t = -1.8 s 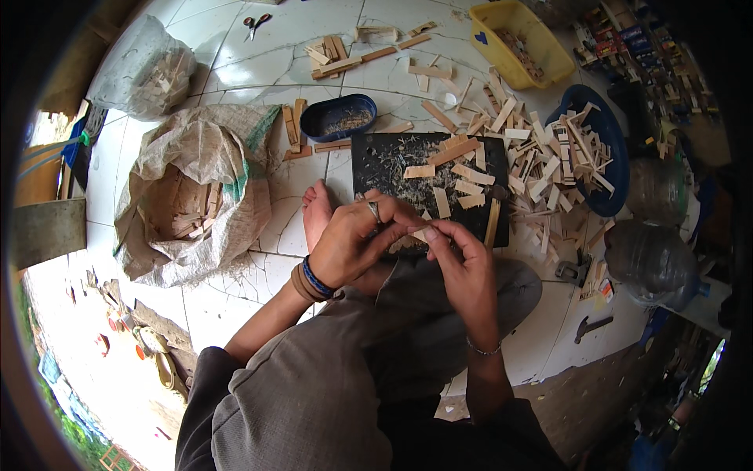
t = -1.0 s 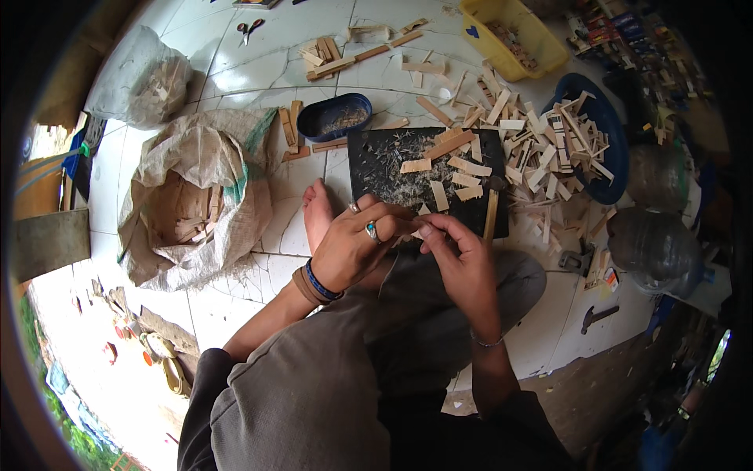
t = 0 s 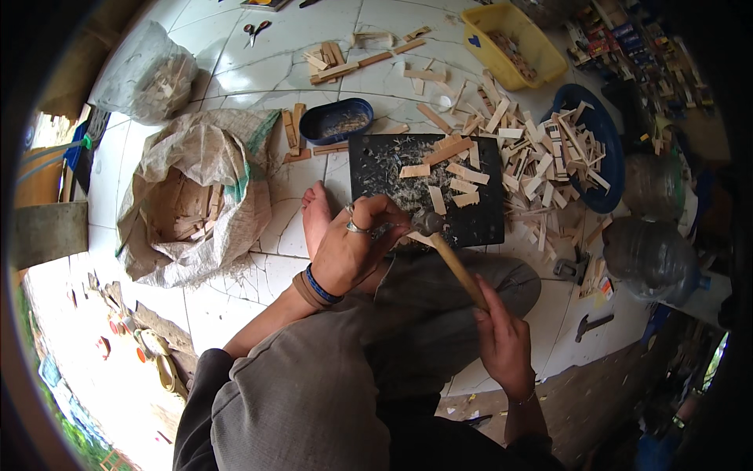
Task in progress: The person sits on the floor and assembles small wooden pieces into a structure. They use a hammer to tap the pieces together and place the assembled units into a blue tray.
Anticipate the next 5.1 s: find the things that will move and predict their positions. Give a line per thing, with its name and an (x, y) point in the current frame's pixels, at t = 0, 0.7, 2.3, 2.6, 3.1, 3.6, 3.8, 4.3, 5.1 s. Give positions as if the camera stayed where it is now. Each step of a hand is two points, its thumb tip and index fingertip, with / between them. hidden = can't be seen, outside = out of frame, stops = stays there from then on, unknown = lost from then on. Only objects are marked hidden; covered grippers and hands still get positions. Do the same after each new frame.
wooden-handled hammer: (456, 266) (455, 264) (447, 182) (454, 179) (454, 178) (454, 179) (454, 180) (447, 173) (439, 166)
joined wooden slat assembly: (419, 238) (419, 238) (415, 229) (420, 227) (420, 227) (419, 227) (417, 227) (424, 231) (433, 223)
left hand: (398, 231)/(390, 204) (399, 226)/(389, 209) (410, 246)/(397, 199) (416, 242)/(415, 214) (417, 240)/(414, 215) (419, 241)/(419, 215) (419, 242)/(422, 215) (406, 237)/(421, 225) (409, 233)/(420, 225)
right hand: (479, 309)/(483, 275) (479, 317)/(476, 282) (438, 224)/(439, 237) (443, 221)/(444, 236) (446, 220)/(448, 240) (445, 221)/(446, 239) (443, 222)/(444, 237) (440, 219)/(442, 230) (437, 213)/(442, 213)

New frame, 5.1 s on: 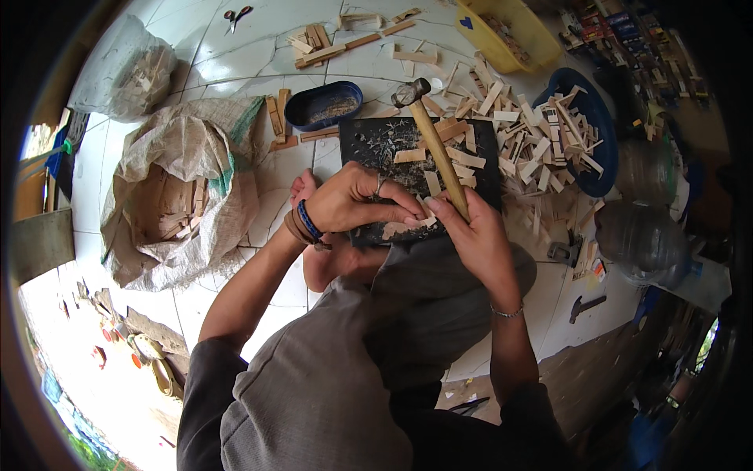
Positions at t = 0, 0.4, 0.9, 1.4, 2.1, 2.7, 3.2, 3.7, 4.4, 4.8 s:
wooden-handled hammer: (438, 151) (472, 233) (461, 245) (490, 238) (513, 249) (482, 240) (476, 250) (488, 240) (503, 254) (475, 240)
left hand: (408, 222)/(418, 213) (407, 219)/(415, 212) (407, 219)/(414, 210) (411, 220)/(419, 209) (411, 216)/(419, 182) (410, 213)/(415, 185) (413, 214)/(417, 187) (412, 213)/(415, 190) (413, 216)/(410, 186) (412, 213)/(409, 185)
right hand: (435, 200)/(440, 199) (486, 280)/(490, 235) (483, 293)/(482, 255) (494, 284)/(502, 247) (497, 293)/(509, 256) (490, 291)/(502, 253) (482, 293)/(489, 259) (483, 287)/(492, 252) (485, 291)/(500, 254) (486, 285)/(498, 249)

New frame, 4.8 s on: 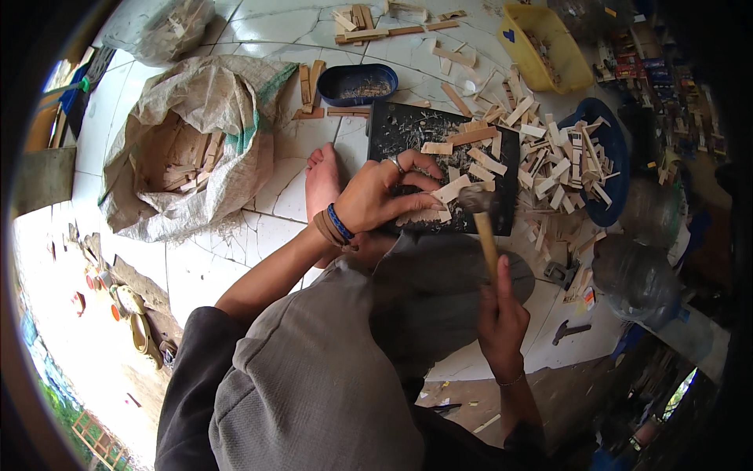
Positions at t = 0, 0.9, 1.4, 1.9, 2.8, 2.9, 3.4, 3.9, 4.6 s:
wooden-handled hammer: (487, 241) (505, 213) stops
joined wooden slat assembly: (451, 192) (430, 215) (403, 180) (411, 181) (432, 216) stops
short wooden slat: hidden (448, 205) (450, 212) (434, 209) (465, 210) (462, 210) stops
left hand: (430, 204)/(432, 177) (407, 218)/(428, 190) (399, 183)/(402, 168) (407, 199)/(400, 186) (424, 227)/(429, 207) (424, 227)/(430, 208) (427, 228)/(434, 211) (426, 228)/(434, 210) (400, 161)/(405, 138)
right hand: (488, 288)/(507, 254) (486, 244)/(506, 226) (439, 220)/(451, 216) (435, 225)/(446, 217) (461, 213)/(458, 206) (457, 212)/(454, 206) (457, 216)/(456, 212) (457, 215)/(456, 213) (451, 215)/(453, 209)

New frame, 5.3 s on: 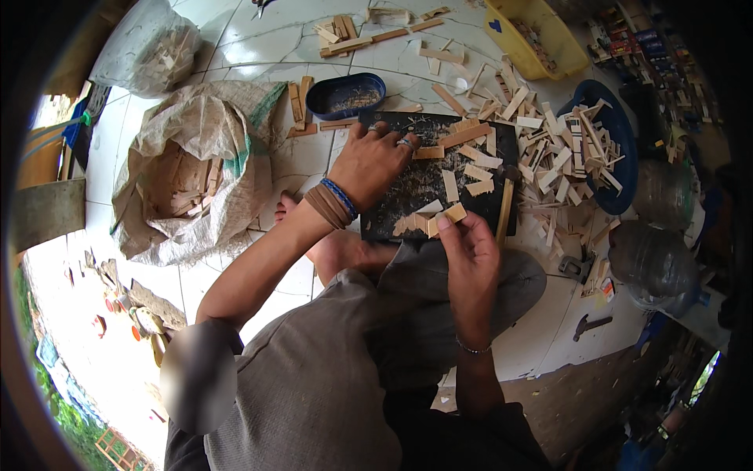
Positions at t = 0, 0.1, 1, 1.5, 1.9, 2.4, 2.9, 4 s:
left hand: (393, 159)/(410, 137) (398, 159)/(416, 137) (381, 151)/(406, 131) (396, 149)/(420, 139) (401, 157)/(418, 142) (400, 166)/(409, 156) (407, 204)/(414, 187) (419, 226)/(429, 218)

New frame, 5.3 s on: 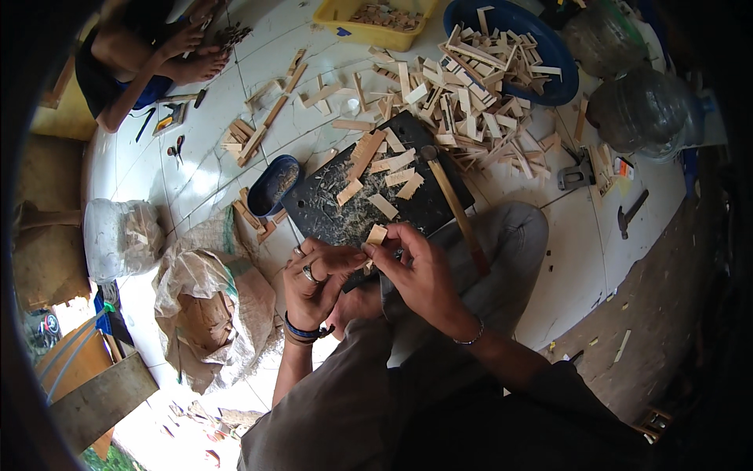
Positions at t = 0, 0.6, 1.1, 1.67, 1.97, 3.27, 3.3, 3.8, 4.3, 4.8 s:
wooden-handled hammer: (454, 206) (454, 206) (454, 206) (464, 190) (457, 259) (457, 261) (460, 254) (470, 188) (443, 186) (443, 186)
joined wooden slat assembly: (368, 254) (368, 257) (367, 265) (370, 258) (371, 252) (369, 250) (370, 249) (365, 252) (380, 252) (389, 255)
short wooden slat: (375, 238) (377, 239) (376, 243) (380, 242) (381, 243) (382, 238) (381, 239) (374, 244) (391, 239) (397, 240)
left hand: (356, 267)/(358, 261) (361, 276)/(361, 264) (356, 271)/(351, 260) (368, 266)/(338, 251) (370, 267)/(343, 255) (378, 269)/(352, 253) (378, 269)/(352, 253) (379, 275)/(350, 251) (388, 276)/(365, 251) (393, 274)/(374, 246)
right hand: (369, 251)/(376, 238) (370, 252)/(379, 241) (424, 227)/(427, 215) (482, 238)/(482, 225) (494, 298)/(488, 263) (495, 294)/(488, 264) (496, 287)/(491, 256) (486, 227)/(491, 202) (397, 236)/(395, 229) (396, 231)/(400, 233)

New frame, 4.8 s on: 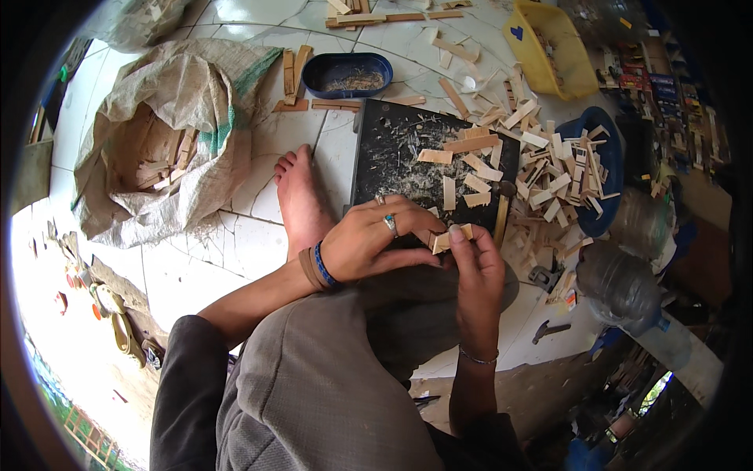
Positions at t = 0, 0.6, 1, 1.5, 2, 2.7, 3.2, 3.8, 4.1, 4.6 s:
wooden-handled hammer: (501, 221) (501, 221) (501, 221) (501, 221) (501, 221) (508, 230) (469, 291) (483, 293) (492, 293) (503, 324)
left hand: (426, 263)/(437, 229) (428, 261)/(435, 235) (429, 266)/(434, 234) (437, 260)/(435, 234) (434, 260)/(429, 242) (429, 253)/(423, 240) (430, 251)/(428, 238) stops
right hand: (456, 229)/(450, 230) (459, 229)/(450, 231) (458, 230)/(450, 233) (457, 231)/(449, 236) (456, 230)/(448, 234) (503, 268)/(511, 262) (476, 333)/(492, 301) (484, 332)/(503, 306) (485, 330)/(504, 305) (486, 341)/(504, 316)

